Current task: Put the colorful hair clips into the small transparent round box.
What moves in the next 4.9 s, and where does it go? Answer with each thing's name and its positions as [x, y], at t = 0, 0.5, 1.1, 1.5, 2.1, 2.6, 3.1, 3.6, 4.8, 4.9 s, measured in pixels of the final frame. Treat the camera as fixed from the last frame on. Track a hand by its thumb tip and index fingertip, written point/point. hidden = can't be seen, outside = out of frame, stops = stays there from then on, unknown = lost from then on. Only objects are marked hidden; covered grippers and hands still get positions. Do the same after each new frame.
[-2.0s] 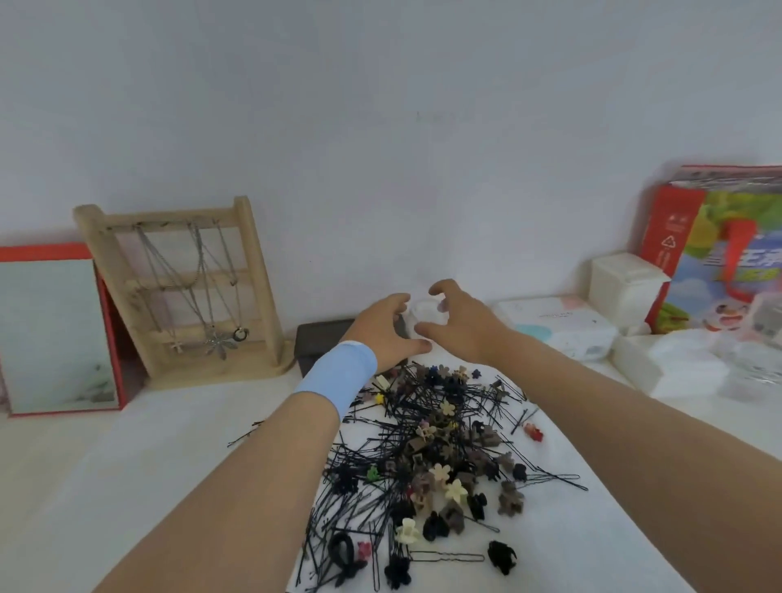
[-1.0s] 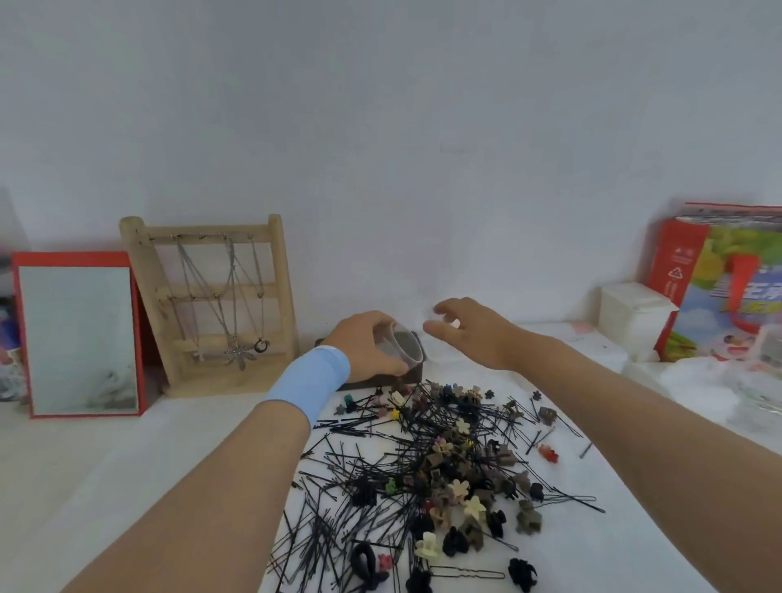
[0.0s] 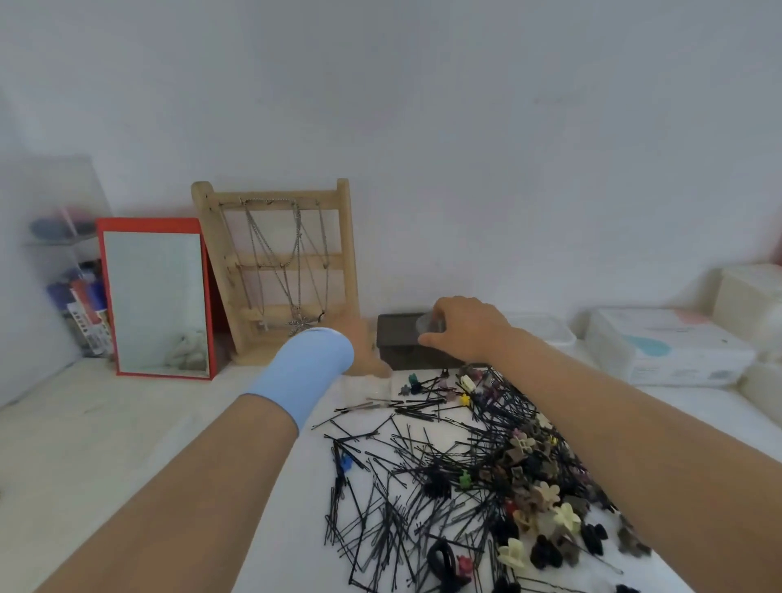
small transparent round box: [364, 381] [370, 384] [377, 387] [377, 387] [377, 387] [377, 387] [377, 387] [389, 385] hidden hidden
small teal hair clip: [413, 380] [413, 380] [413, 380] [413, 380] [414, 378] [407, 388] [399, 400] stops
left hand: [388, 368]/[362, 344] [407, 378]/[406, 375] [381, 342]/[380, 340] [354, 348]/[364, 347] [361, 381]/[371, 354] [360, 464]/[350, 453] [375, 358]/[375, 356] [405, 385]/[384, 344] [470, 472]/[475, 465] [491, 468]/[477, 467]
right hand: [418, 336]/[434, 322] [421, 377]/[418, 376] [423, 349]/[448, 364] [374, 364]/[375, 357] [434, 374]/[402, 372] [396, 357]/[383, 359] [423, 392]/[419, 398] [455, 489]/[455, 475] [511, 456]/[494, 463] [504, 469]/[490, 467]

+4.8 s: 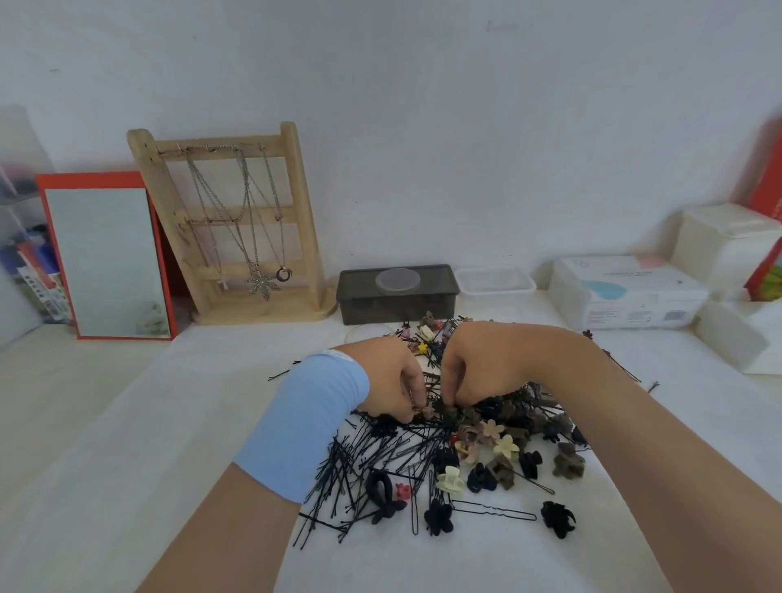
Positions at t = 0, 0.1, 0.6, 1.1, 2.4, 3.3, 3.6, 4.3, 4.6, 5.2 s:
left hand: [418, 412]/[425, 405] [438, 406]/[425, 406] [400, 337]/[394, 349] [363, 316]/[378, 313] [421, 319]/[425, 325] [409, 313]/[413, 313] [371, 316]/[368, 311] [452, 337]/[458, 336] [459, 346]/[456, 346] [440, 327]/[449, 328]
right hand: [458, 395]/[442, 402] [450, 407]/[437, 406] [440, 396]/[434, 394] [394, 317]/[404, 328] [453, 329]/[440, 335] [450, 324]/[444, 325] [414, 307]/[411, 314] [467, 339]/[453, 339] [465, 331]/[457, 333] [467, 314]/[451, 314]

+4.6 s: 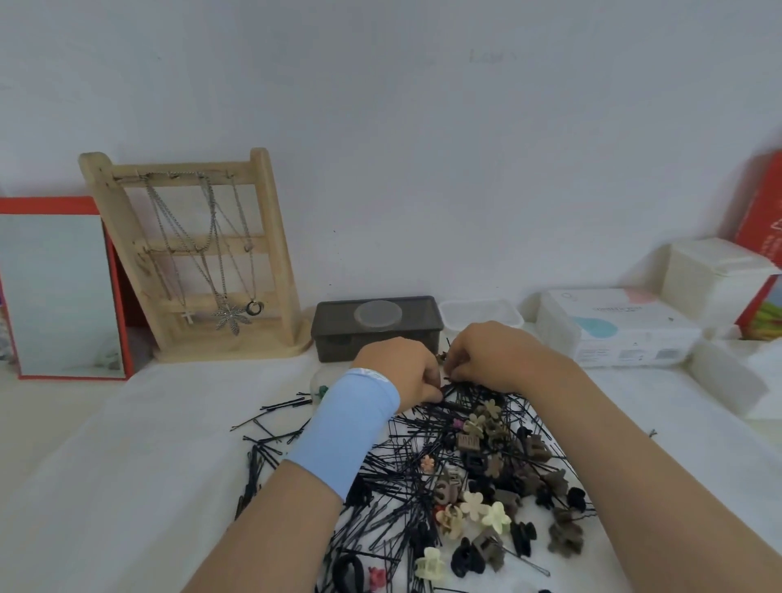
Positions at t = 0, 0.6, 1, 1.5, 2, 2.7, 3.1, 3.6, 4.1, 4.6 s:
left hand: [443, 390]/[440, 389] [423, 369]/[432, 368] [425, 394]/[431, 388] [355, 357]/[356, 354] [324, 356]/[333, 351] [347, 341]/[352, 335] [350, 361]/[340, 325] [349, 356]/[348, 342] [355, 366]/[365, 352] [425, 398]/[432, 393]
right hand: [449, 372]/[441, 374] [451, 355]/[434, 355] [445, 352]/[438, 359] [407, 364]/[413, 361] [326, 367]/[333, 357] [364, 367]/[363, 359] [336, 334]/[336, 334] [353, 331]/[355, 335] [410, 385]/[404, 385] [452, 355]/[435, 357]

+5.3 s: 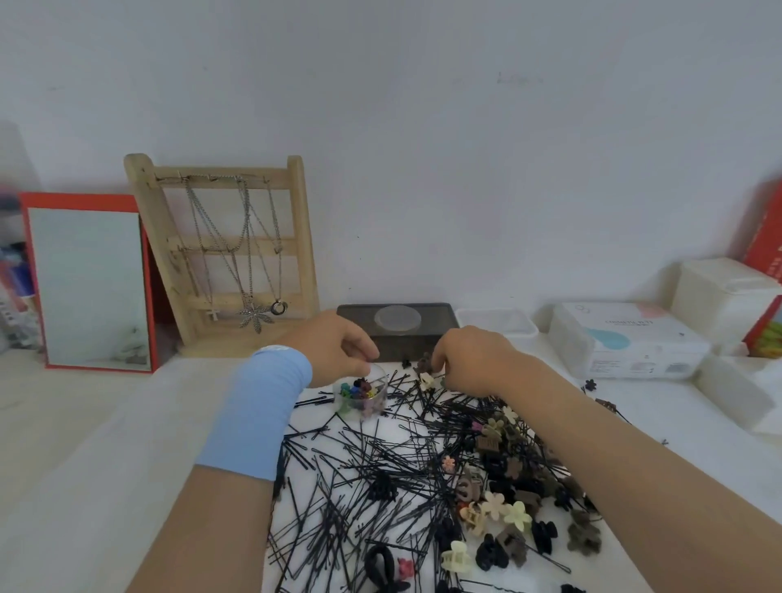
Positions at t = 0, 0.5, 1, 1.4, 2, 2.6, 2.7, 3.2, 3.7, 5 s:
small transparent round box: [360, 396] [360, 396] [360, 396] [360, 396] [360, 396] [360, 396] [360, 396] [360, 396] [360, 396] [400, 403]
left hand: [373, 362]/[380, 354] [382, 411]/[374, 348] [361, 352]/[364, 326] [349, 345]/[354, 338] [443, 381]/[459, 384] [476, 449]/[467, 435] [470, 440]/[463, 432] [447, 376]/[423, 415] [457, 470]/[462, 458] [407, 424]/[403, 362]
right hand: [447, 376]/[433, 373] [379, 353]/[372, 348] [419, 356]/[406, 361] [384, 339]/[381, 342] [472, 402]/[456, 394] [487, 406]/[476, 417] [472, 409]/[482, 419] [461, 433]/[453, 428] [462, 400]/[457, 409] [403, 397]/[400, 358]

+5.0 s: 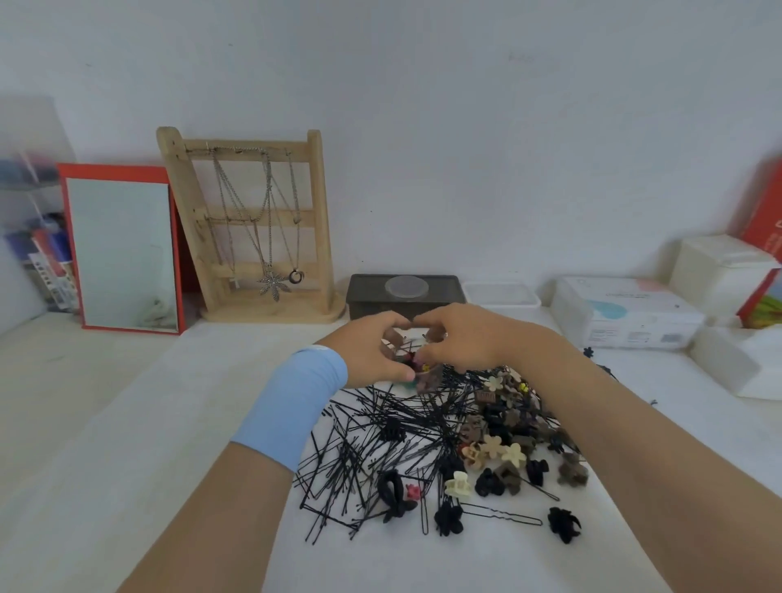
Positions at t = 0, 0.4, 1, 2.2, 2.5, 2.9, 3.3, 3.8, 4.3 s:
left hand: [416, 377]/[413, 324] [428, 469]/[419, 453] [458, 403]/[456, 404] [499, 318]/[500, 320] [411, 323]/[411, 312] [459, 314]/[464, 303] [578, 363]/[580, 349] [506, 364]/[520, 341] [502, 337]/[514, 326]
right hand: [413, 354]/[410, 322] [442, 463]/[430, 448] [533, 393]/[523, 394] [538, 322]/[526, 313] [428, 327]/[417, 317] [511, 301]/[502, 299] [608, 340]/[577, 333] [571, 319]/[552, 329] [520, 344]/[527, 348]

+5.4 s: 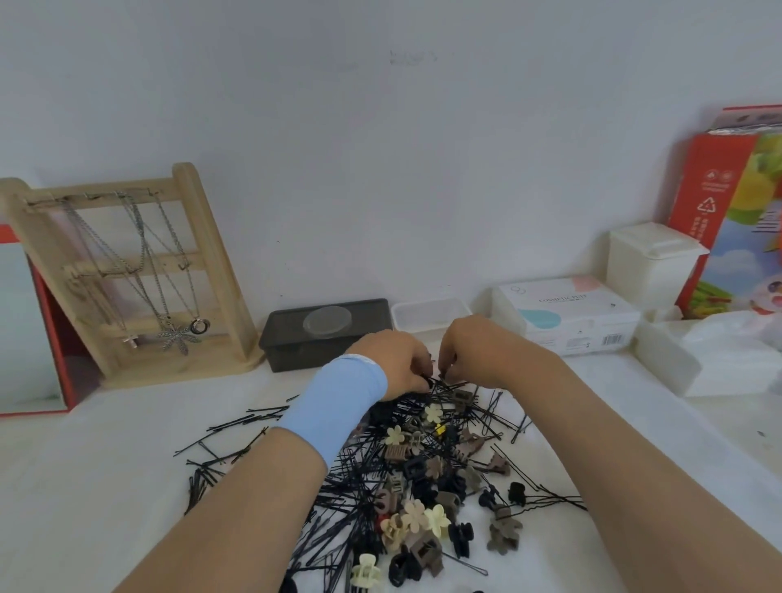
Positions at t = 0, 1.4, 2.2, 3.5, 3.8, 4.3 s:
left hand: [429, 384]/[432, 373] [358, 432]/[366, 368] [366, 424]/[366, 350] [426, 456]/[431, 444] [428, 464]/[431, 447] [402, 423]/[406, 417]
right hand: [447, 377]/[442, 375] [445, 352]/[427, 356] [404, 391]/[406, 389] [454, 381]/[447, 377] [450, 369]/[441, 388] [479, 434]/[470, 429]

